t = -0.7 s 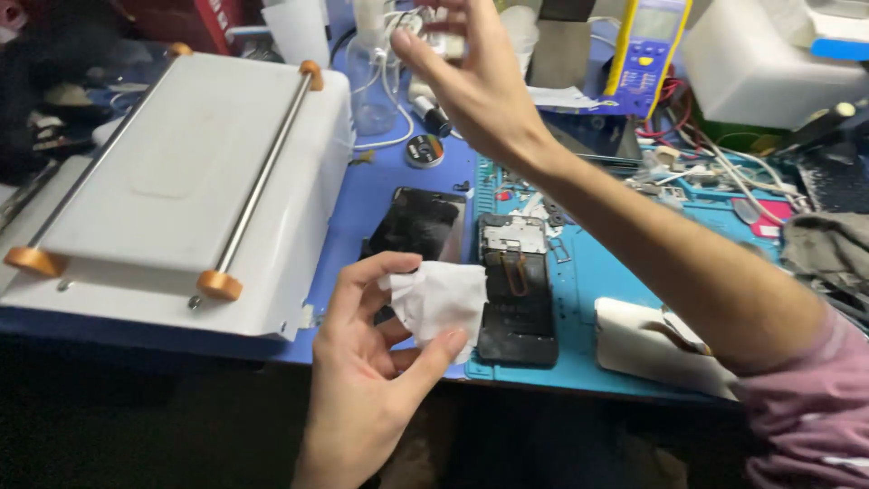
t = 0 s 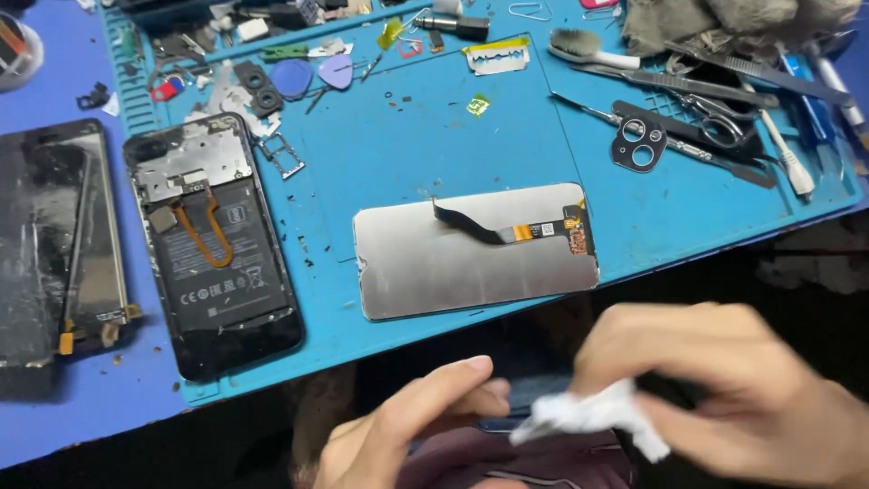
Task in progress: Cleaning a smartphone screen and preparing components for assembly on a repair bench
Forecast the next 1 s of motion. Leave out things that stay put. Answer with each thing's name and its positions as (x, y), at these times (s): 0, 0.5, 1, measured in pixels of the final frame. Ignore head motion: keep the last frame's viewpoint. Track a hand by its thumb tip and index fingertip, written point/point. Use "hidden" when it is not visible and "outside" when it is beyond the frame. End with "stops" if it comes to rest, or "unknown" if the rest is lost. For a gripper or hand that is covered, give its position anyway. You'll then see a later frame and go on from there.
left hand: (520, 466)/(490, 362) (558, 306)/(533, 244) (517, 285)/(523, 234)

